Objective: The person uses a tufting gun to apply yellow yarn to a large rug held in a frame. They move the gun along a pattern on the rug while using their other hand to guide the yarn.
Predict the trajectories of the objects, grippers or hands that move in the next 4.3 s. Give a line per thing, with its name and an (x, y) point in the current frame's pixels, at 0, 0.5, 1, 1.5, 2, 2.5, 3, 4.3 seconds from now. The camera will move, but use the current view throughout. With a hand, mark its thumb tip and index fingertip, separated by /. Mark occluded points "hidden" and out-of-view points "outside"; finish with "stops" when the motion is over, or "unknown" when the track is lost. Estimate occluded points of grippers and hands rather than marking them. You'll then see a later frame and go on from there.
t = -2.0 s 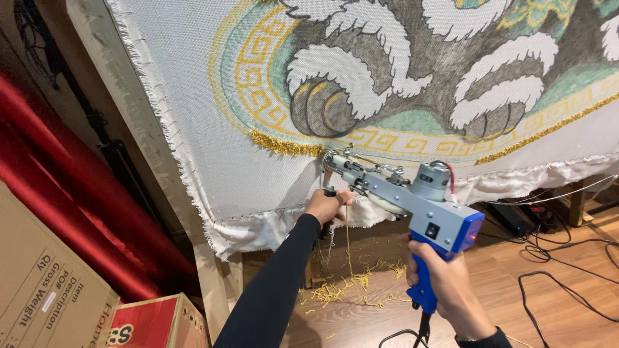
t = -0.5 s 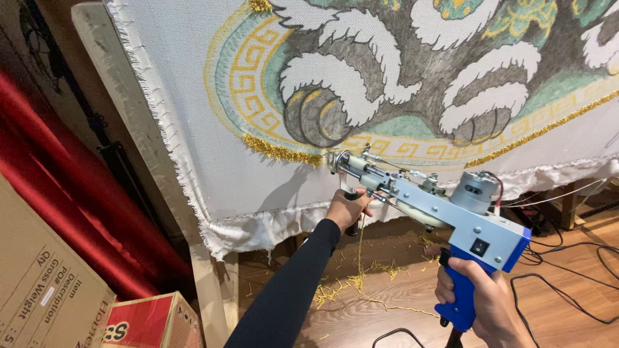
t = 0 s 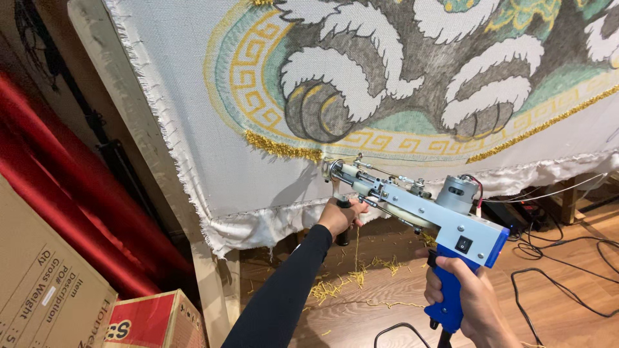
blue and silver tufting gun: (431, 213) (427, 208) (427, 207) (416, 201) (403, 198) (404, 194) (409, 195) (437, 211)
strand of yellow yarn: (357, 246) (356, 246) (355, 245) (350, 240) (347, 236) (379, 235) (377, 237) (363, 246)
left hand: (366, 205)/(366, 212) (363, 202)/(362, 208) (362, 201)/(359, 207) (354, 196)/(351, 202) (342, 186)/(340, 192) (344, 183)/(339, 190) (347, 185)/(342, 189) (370, 207)/(369, 212)
right hand: (440, 261)/(421, 255) (434, 254)/(416, 251) (433, 253)/(415, 249) (419, 243)/(405, 240) (400, 235)/(395, 236) (400, 232)/(394, 232) (408, 237)/(399, 233) (446, 256)/(426, 253)

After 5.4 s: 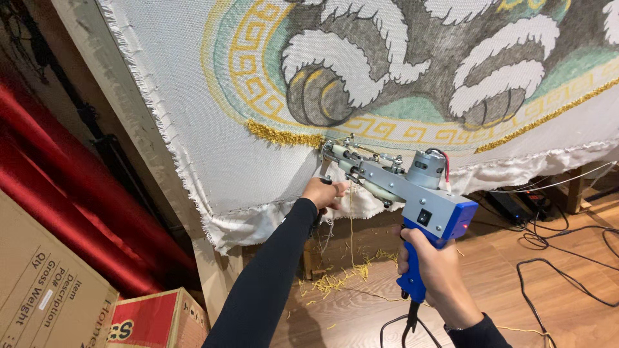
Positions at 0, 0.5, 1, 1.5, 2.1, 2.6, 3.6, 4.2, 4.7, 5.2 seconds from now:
blue and silver tufting gun: (406, 190) (409, 186) (425, 191) (463, 202) (436, 199) (422, 194) (407, 185) (455, 203) (454, 208) (441, 201)
strand of yellow yarn: (351, 232) (374, 230) (385, 230) (391, 231) (370, 233) (373, 230) (367, 235) (389, 232) (380, 236) (374, 233)
left hand: (346, 184)/(342, 192) (343, 178)/(340, 185) (362, 184)/(356, 184) (384, 191)/(386, 198) (370, 198)/(369, 202) (360, 189)/(357, 193) (343, 176)/(337, 188) (381, 183)/(373, 189) (378, 196)/(379, 201) (373, 195)/(372, 200)
right hand: (405, 231)/(399, 232) (405, 227)/(400, 231) (429, 239)/(423, 239) (473, 255)/(447, 247) (446, 248)/(425, 244) (425, 239)/(416, 237) (404, 227)/(398, 230) (463, 254)/(439, 245) (465, 257)/(440, 251) (451, 248)/(427, 244)

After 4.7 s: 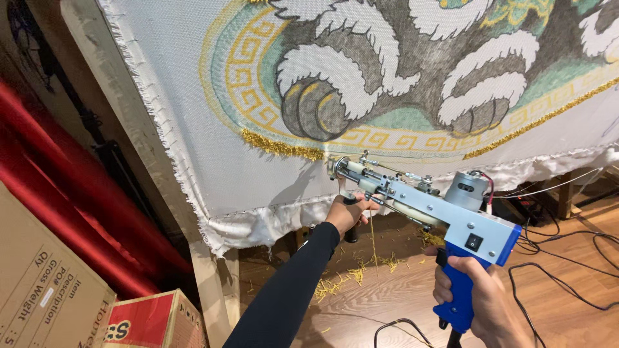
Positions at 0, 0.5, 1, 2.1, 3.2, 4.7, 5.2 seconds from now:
blue and silver tufting gun: (443, 212) (431, 205) (408, 195) (426, 194) (469, 172) (427, 174) (454, 174)
strand of yellow yarn: (373, 240) (367, 237) (365, 233) (407, 224) (408, 231) (345, 243) (331, 258)
left hand: (371, 201)/(372, 205) (366, 200)/(365, 205) (347, 189)/(347, 191) (367, 185)/(361, 188) (378, 188)/(384, 187) (328, 177)/(331, 178) (355, 179)/(356, 184)
right hand: (453, 259)/(429, 253) (439, 250)/(418, 247) (411, 235)/(402, 232) (435, 241)/(425, 239) (433, 300)/(438, 299) (502, 243)/(465, 218) (473, 205)/(452, 220)

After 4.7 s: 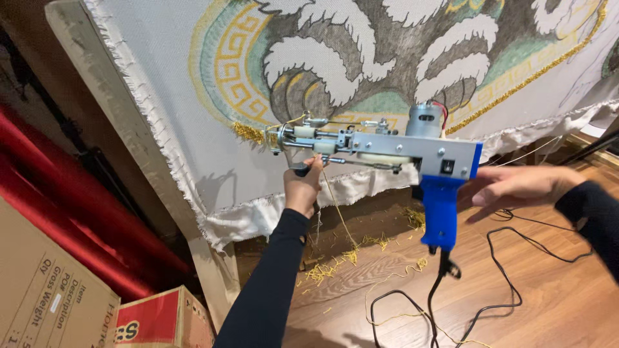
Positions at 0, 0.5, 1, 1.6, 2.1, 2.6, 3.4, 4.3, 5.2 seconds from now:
blue and silver tufting gun: (406, 148) (429, 144) (428, 166) (425, 170) (420, 168) (416, 165) (424, 164) (413, 162) (384, 171)
strand of yellow yarn: (340, 217) (329, 233) (351, 225) (349, 222) (347, 219) (344, 218) (351, 218) (344, 216) (341, 212)
left hand: (320, 159)/(322, 161) (344, 159)/(345, 164) (359, 179)/(357, 184) (353, 185)/(353, 190) (350, 181)/(349, 187) (351, 176)/(346, 185) (359, 178)/(353, 189) (348, 175)/(342, 184) (306, 173)/(294, 170)
right hand: (473, 196)/(441, 182) (447, 169)/(431, 184) (441, 188)/(437, 199) (434, 194)/(434, 204) (427, 190)/(422, 201) (420, 187)/(417, 198) (434, 185)/(435, 195) (418, 184)/(417, 195) (378, 194)/(380, 205)

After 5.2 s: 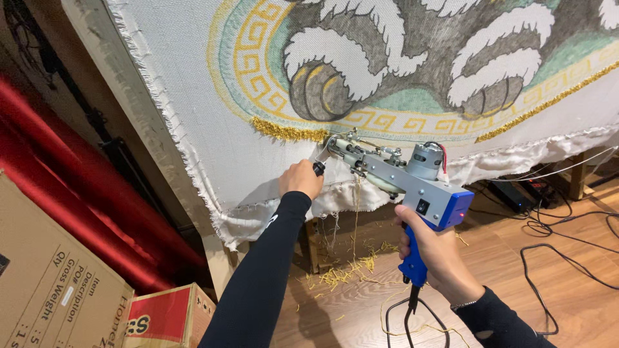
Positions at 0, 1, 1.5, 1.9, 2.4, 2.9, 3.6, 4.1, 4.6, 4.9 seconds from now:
blue and silver tufting gun: (408, 184) (428, 175) (477, 183) (459, 188) (448, 183) (440, 178) (422, 176) (426, 172) (463, 177) (485, 179)
strand of yellow yarn: (356, 222) (351, 227) (380, 230) (371, 238) (364, 234) (358, 229) (365, 220) (371, 224) (361, 238) (382, 229)
left hand: (321, 177)/(309, 174) (357, 176)/(347, 172) (390, 181)/(390, 185) (375, 195)/(380, 196) (371, 192)/(370, 198) (365, 187)/(363, 194) (352, 174)/(337, 187) (357, 171)/(343, 179) (386, 175)/(389, 182) (395, 180)/(393, 183)
right hand: (399, 211)/(401, 223) (429, 209)/(419, 213) (490, 219)/(464, 218) (473, 223)/(453, 227) (461, 216)/(442, 222) (449, 209)/(432, 215) (422, 203)/(421, 213) (428, 200)/(421, 211) (482, 211)/(457, 215) (509, 217)/(475, 219)

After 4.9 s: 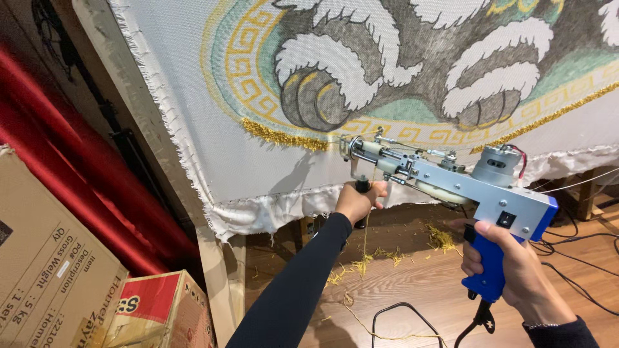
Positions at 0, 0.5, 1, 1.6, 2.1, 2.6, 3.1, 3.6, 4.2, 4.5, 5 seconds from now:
blue and silver tufting gun: (466, 188) (468, 190) (443, 191) (436, 187) (410, 181) (402, 179) (413, 178) (458, 180) (439, 185) (437, 184) (421, 179)
strand of yellow yarn: (367, 232) (357, 236) (360, 236) (355, 236) (345, 226) (358, 230) (354, 225) (361, 231) (360, 231) (359, 229) (351, 225)
left hand: (382, 185)/(381, 187) (375, 189)/(375, 190) (363, 195)/(367, 197) (361, 194)/(356, 201) (350, 182)/(345, 190) (342, 174)/(335, 188) (350, 175)/(343, 179) (378, 177)/(379, 178) (369, 191)/(370, 193) (368, 187)/(364, 193) (357, 181)/(356, 186)
right hand: (480, 225)/(451, 226) (481, 228)/(451, 228) (453, 222)/(432, 228) (444, 216)/(424, 224) (410, 210)/(402, 212) (398, 204)/(398, 215) (409, 206)/(403, 212) (468, 214)/(442, 219) (452, 215)/(430, 225) (447, 213)/(425, 224) (424, 209)/(411, 216)

